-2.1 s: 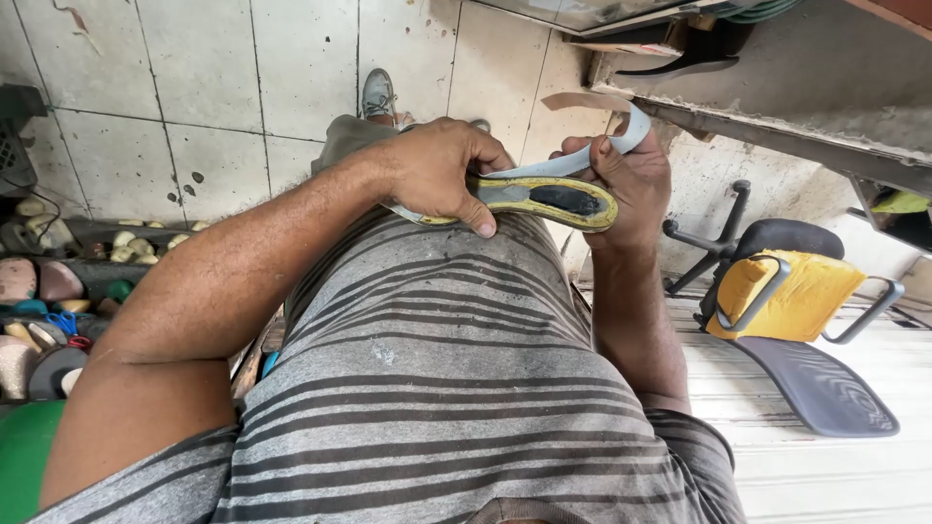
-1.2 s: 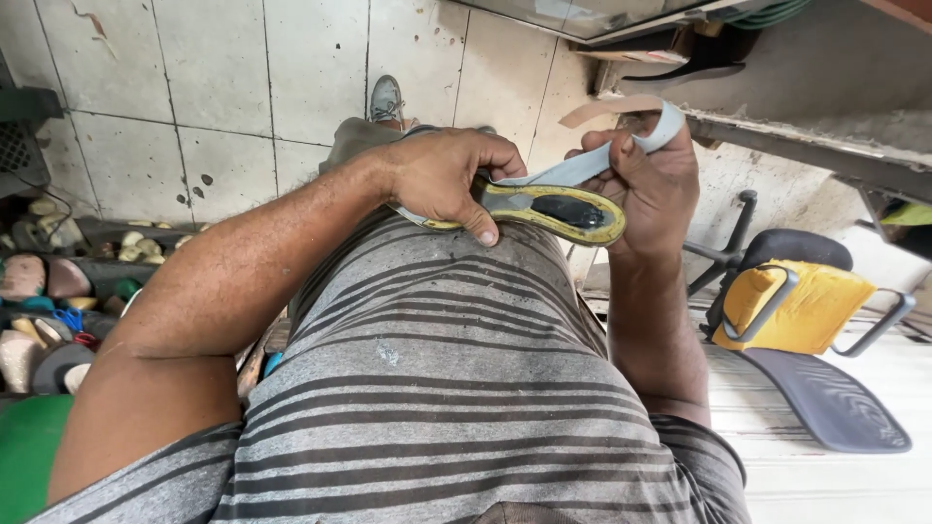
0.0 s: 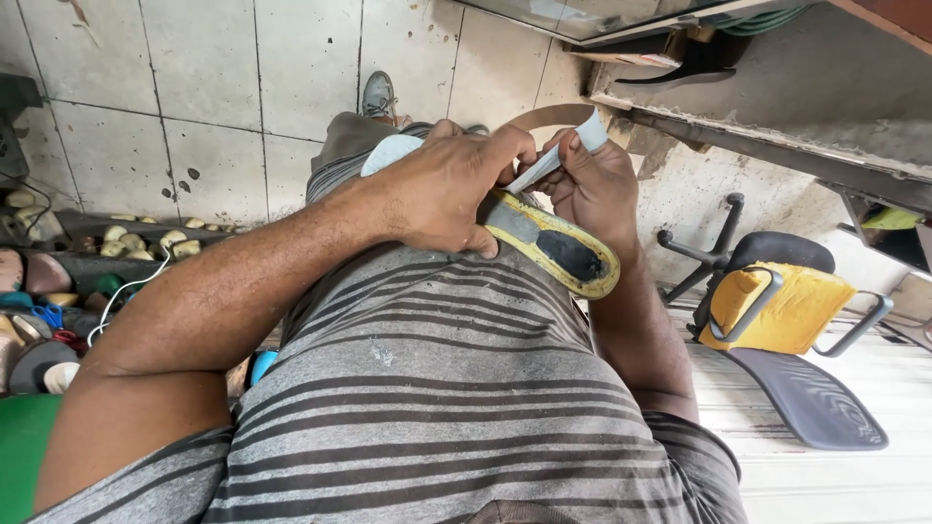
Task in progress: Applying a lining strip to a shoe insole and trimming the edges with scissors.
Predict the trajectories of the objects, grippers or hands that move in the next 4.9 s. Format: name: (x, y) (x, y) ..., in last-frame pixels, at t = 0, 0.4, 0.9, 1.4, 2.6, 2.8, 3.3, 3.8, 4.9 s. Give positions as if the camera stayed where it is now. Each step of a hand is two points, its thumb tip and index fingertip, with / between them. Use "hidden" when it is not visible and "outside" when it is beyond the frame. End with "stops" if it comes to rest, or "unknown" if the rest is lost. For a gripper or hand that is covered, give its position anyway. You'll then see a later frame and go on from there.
gray shoe insole with yellow edges: (510, 223) (512, 220) (507, 213) (508, 214) (512, 199) (514, 200) (511, 195) (506, 188) (503, 189)
tan and white lining strip: (546, 164) (550, 177) (546, 174) (548, 179) (577, 181) (588, 181) (601, 177) (609, 170) (626, 198)
left hand: (495, 258)/(521, 170) (499, 258)/(522, 162) (499, 256)/(510, 185) (500, 252)/(511, 187) (506, 241)/(509, 181) (511, 241)/(512, 180) (508, 237)/(511, 177) (506, 228)/(508, 173) (506, 229)/(505, 169)
right hand: (574, 133)/(548, 150) (572, 138)/(541, 164) (570, 154)/(551, 163) (574, 164)/(563, 182) (622, 166)/(582, 175) (637, 166)/(595, 171) (655, 162)/(625, 158) (668, 164)/(645, 156) (665, 215)/(649, 201)

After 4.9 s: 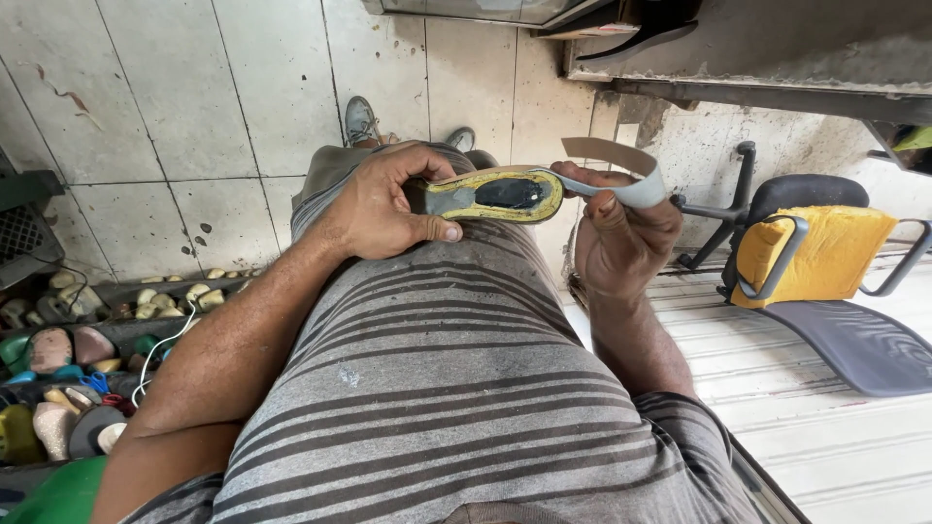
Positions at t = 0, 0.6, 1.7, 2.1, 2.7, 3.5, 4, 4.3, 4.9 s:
gray shoe insole with yellow edges: (454, 198) (452, 196) (478, 169) (458, 142) (463, 141) (531, 136) (529, 123) (536, 113) (539, 132)
tan and white lining strip: (572, 185) (566, 196) (606, 33) outside outside outside outside outside outside
left hand: (464, 237)/(453, 178) (465, 233)/(452, 173) (532, 47)/outside outside (498, 5)/outside outside outside outside outside
right hand: (612, 195)/(595, 184) (573, 215)/(574, 195) (581, 47)/(579, 29) outside outside (682, 121)/(686, 79) (598, 103)/(626, 77) (570, 112)/(591, 92) (573, 120)/(598, 108)

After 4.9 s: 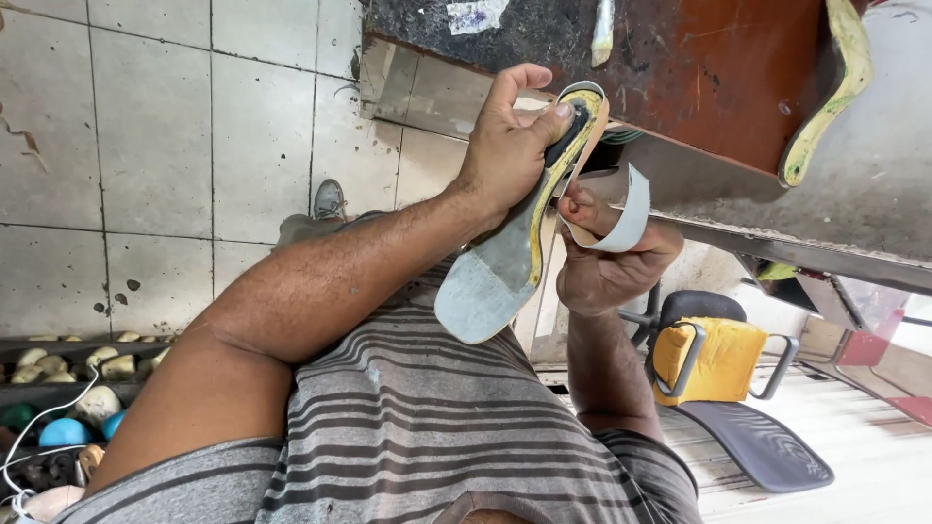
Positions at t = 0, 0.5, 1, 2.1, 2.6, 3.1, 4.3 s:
gray shoe insole with yellow edges: (524, 226) (526, 234) (527, 236) (485, 247) (480, 249) (484, 237) (462, 230)
tan and white lining strip: (588, 141) (589, 154) (585, 157) (530, 183) (517, 174) (523, 178) (492, 168)
left hand: (568, 108)/(553, 82) (573, 121)/(561, 99) (568, 124)/(560, 104) (532, 199)/(515, 129) (517, 202)/(503, 138) (510, 179)/(500, 123) (495, 183)/(491, 146)
right hand: (561, 218)/(576, 212) (550, 222)/(565, 220) (543, 227)/(564, 222) (528, 276)/(575, 257) (529, 292)/(566, 289) (489, 246)/(511, 223) (501, 286)/(512, 247)

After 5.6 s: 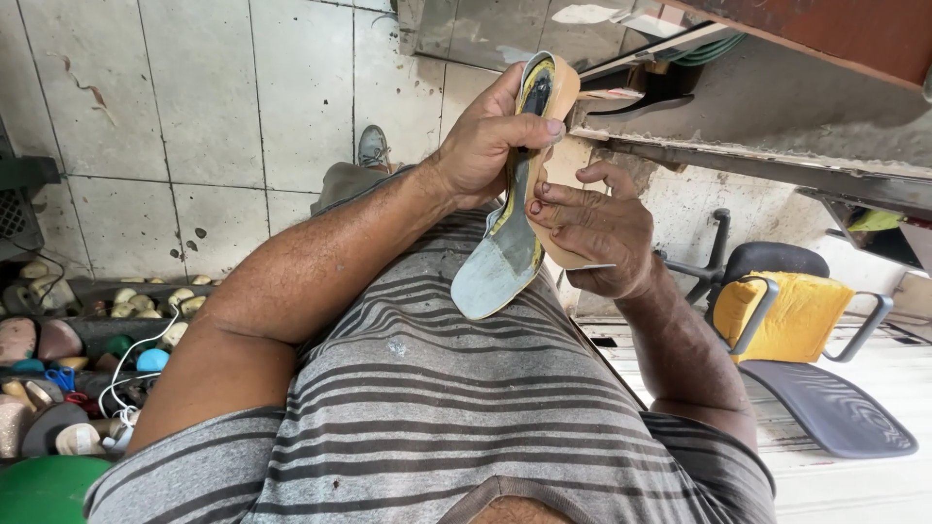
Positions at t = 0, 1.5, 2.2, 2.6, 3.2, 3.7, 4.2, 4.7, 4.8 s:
gray shoe insole with yellow edges: (517, 196) (507, 170) (500, 166) (500, 165) (496, 155) (496, 153) (493, 153) (504, 150) (507, 150)
tan and white lining strip: (558, 109) (532, 117) (523, 106) (521, 102) (515, 96) (519, 103) (513, 100) (531, 87) (529, 88)
left hand: (558, 129)/(559, 91) (541, 172)/(490, 39) (539, 187)/(499, 74) (537, 180)/(495, 73) (531, 166)/(488, 67) (535, 166)/(497, 70) (530, 157)/(483, 63) (548, 167)/(488, 39) (547, 171)/(488, 40)
right hand: (553, 267)/(556, 236) (542, 238)/(558, 226) (568, 237)/(590, 232) (554, 241)/(579, 244) (533, 259)/(570, 287) (529, 263)/(570, 291) (547, 261)/(544, 275) (564, 232)/(576, 224) (549, 223)/(568, 215)

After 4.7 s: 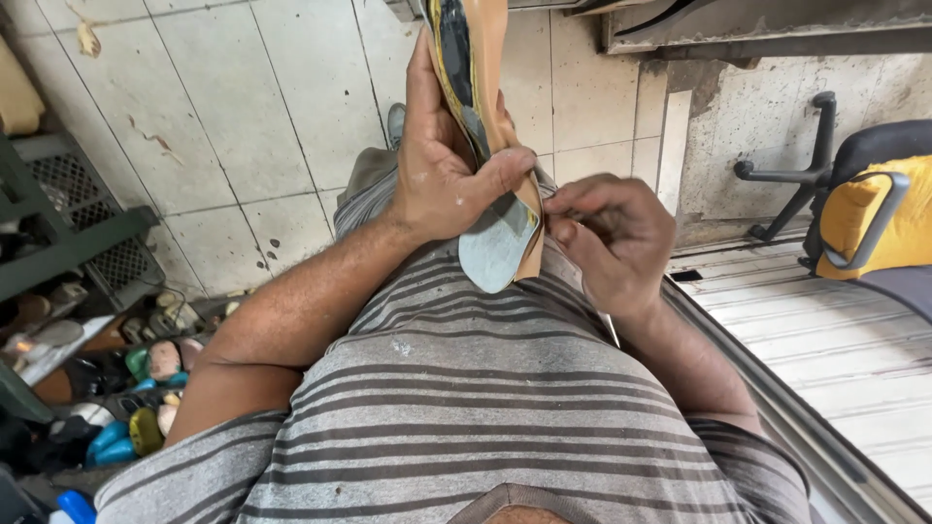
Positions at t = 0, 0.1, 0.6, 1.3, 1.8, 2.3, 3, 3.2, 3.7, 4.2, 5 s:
gray shoe insole with yellow edges: (478, 143) (479, 143) (480, 152) (491, 167) (498, 179) (495, 166) (488, 186) (493, 183) (500, 196) (507, 194) (517, 198)
tan and white lining strip: (489, 65) (488, 66) (499, 76) (516, 94) (533, 112) (514, 97) (472, 110) (480, 111) (493, 117) (523, 127) (551, 130)
left hand: (530, 149)/(432, 22) (527, 157)/(432, 24) (521, 165)/(440, 34) (487, 168)/(454, 59) (502, 194)/(470, 75) (503, 177)/(480, 61) (503, 190)/(450, 72) (515, 195)/(454, 71) (527, 205)/(475, 81) (533, 217)/(483, 84) (521, 195)/(510, 95)
right hand: (563, 216)/(573, 207) (547, 207)/(566, 195) (550, 179)/(556, 172) (523, 187)/(552, 175) (522, 192)/(557, 182) (538, 174)/(559, 150) (527, 237)/(527, 218) (550, 214)/(557, 198) (531, 219)/(533, 210) (533, 203)/(556, 174) (524, 204)/(551, 173)

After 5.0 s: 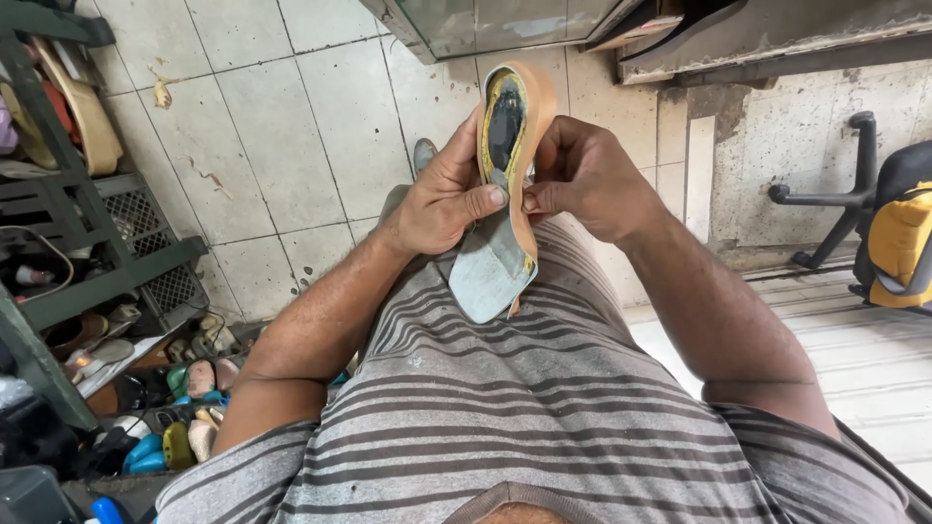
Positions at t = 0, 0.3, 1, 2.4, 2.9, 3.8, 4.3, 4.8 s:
gray shoe insole with yellow edges: (505, 196) (506, 194) (493, 146) (441, 141) (466, 157) (501, 161) (462, 117) (469, 89)
tan and white lining strip: (534, 131) (539, 131) (523, 87) (445, 75) (490, 95) (542, 114) (488, 8) (415, 58)
left hand: (509, 193)/(493, 99) (510, 189)/(494, 97) (489, 132)/(464, 108) (430, 96)/(428, 84) (461, 106)/(472, 82) (547, 207)/(499, 95) (461, 66)/outside (325, 187)/(309, 65)
right hand: (512, 202)/(538, 173) (505, 206)/(518, 181) (515, 151)/(551, 129) (474, 224)/(474, 209) (483, 172)/(495, 182) (529, 90)/(564, 10) (534, 97)/(529, 66) (556, 137)/(602, 34)

